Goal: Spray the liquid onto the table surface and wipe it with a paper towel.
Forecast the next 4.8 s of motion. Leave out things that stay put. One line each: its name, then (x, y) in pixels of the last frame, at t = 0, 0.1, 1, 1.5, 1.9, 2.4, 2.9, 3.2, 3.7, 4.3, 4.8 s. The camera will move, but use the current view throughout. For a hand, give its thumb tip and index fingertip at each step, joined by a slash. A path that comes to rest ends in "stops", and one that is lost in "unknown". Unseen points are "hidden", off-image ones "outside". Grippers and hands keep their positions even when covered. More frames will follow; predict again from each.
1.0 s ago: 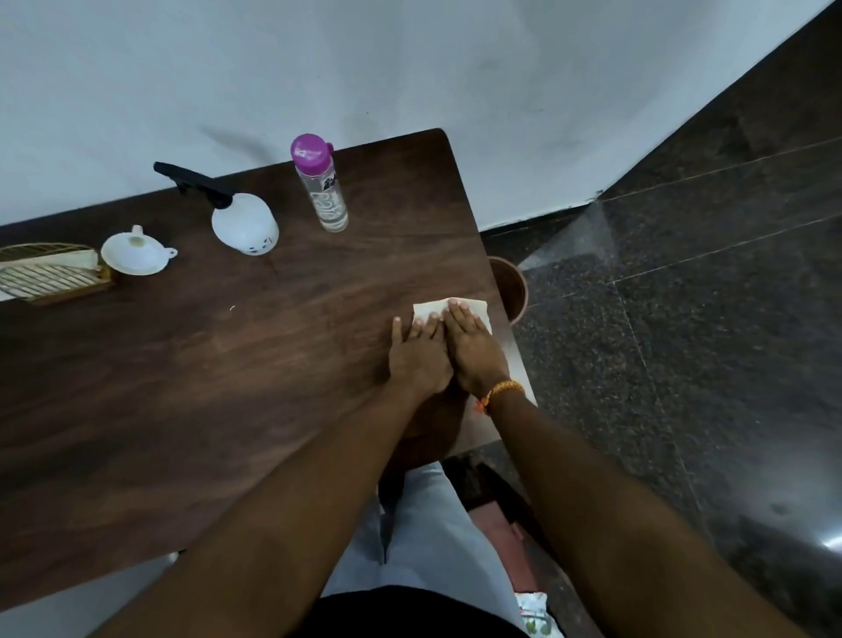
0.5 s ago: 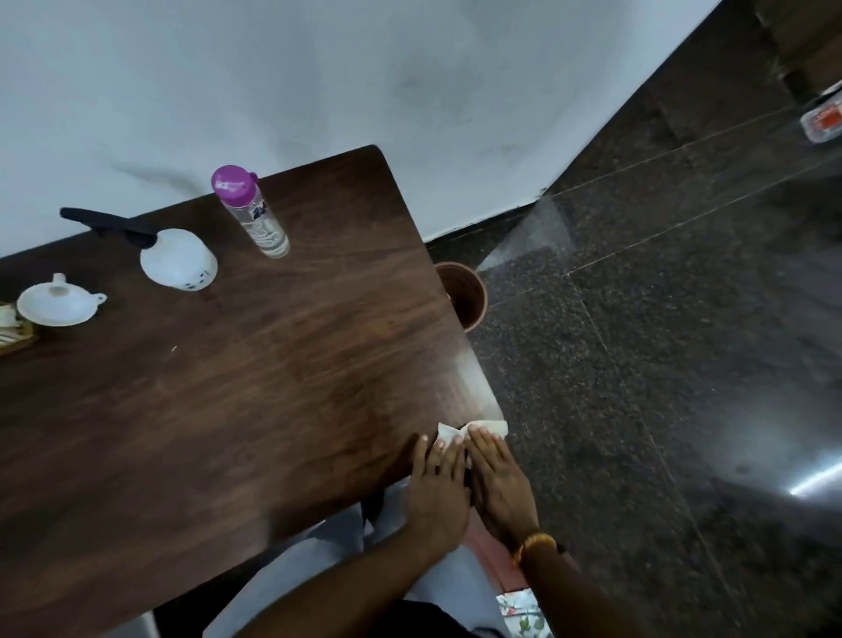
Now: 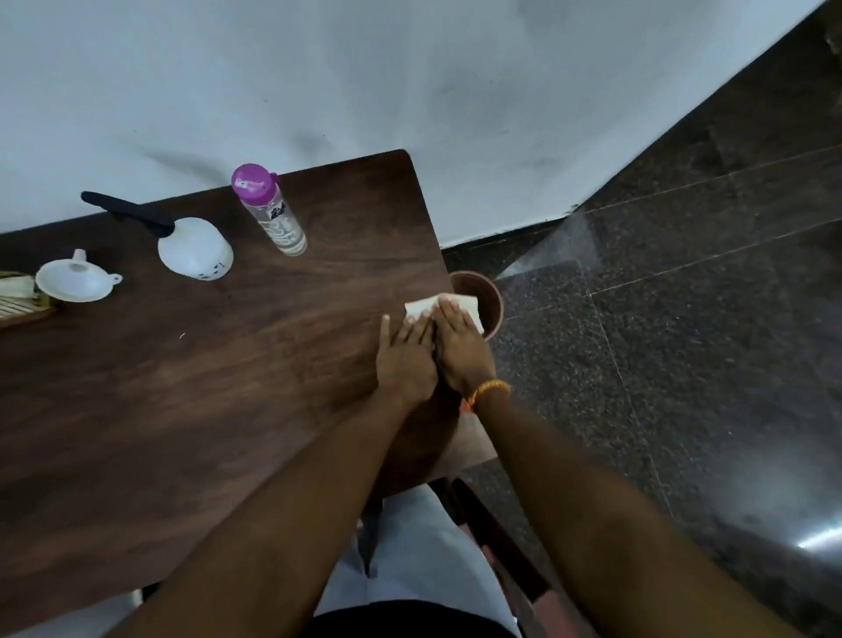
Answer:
white paper towel: (442, 308) (438, 285) (445, 437) (350, 414) (340, 315) (437, 297) (418, 408) (360, 434) (349, 433) (467, 361) (525, 286)
left hand: (434, 356)/(432, 318) (430, 329)/(428, 295) (433, 492)/(431, 442) (344, 479)/(337, 432) (335, 362)/(327, 323) (428, 339)/(426, 301) (403, 462)/(403, 418) (362, 458)/(350, 459) (329, 424)/(339, 400) (451, 359)/(460, 352) (516, 309)/(513, 292)
right hand: (437, 342)/(438, 311) (436, 319)/(436, 287) (443, 475)/(441, 440) (344, 456)/(338, 422) (340, 352)/(336, 315) (437, 327)/(436, 302) (417, 439)/(417, 414) (373, 467)/(375, 454) (367, 449)/(368, 419) (484, 376)/(483, 360) (531, 320)/(533, 303)

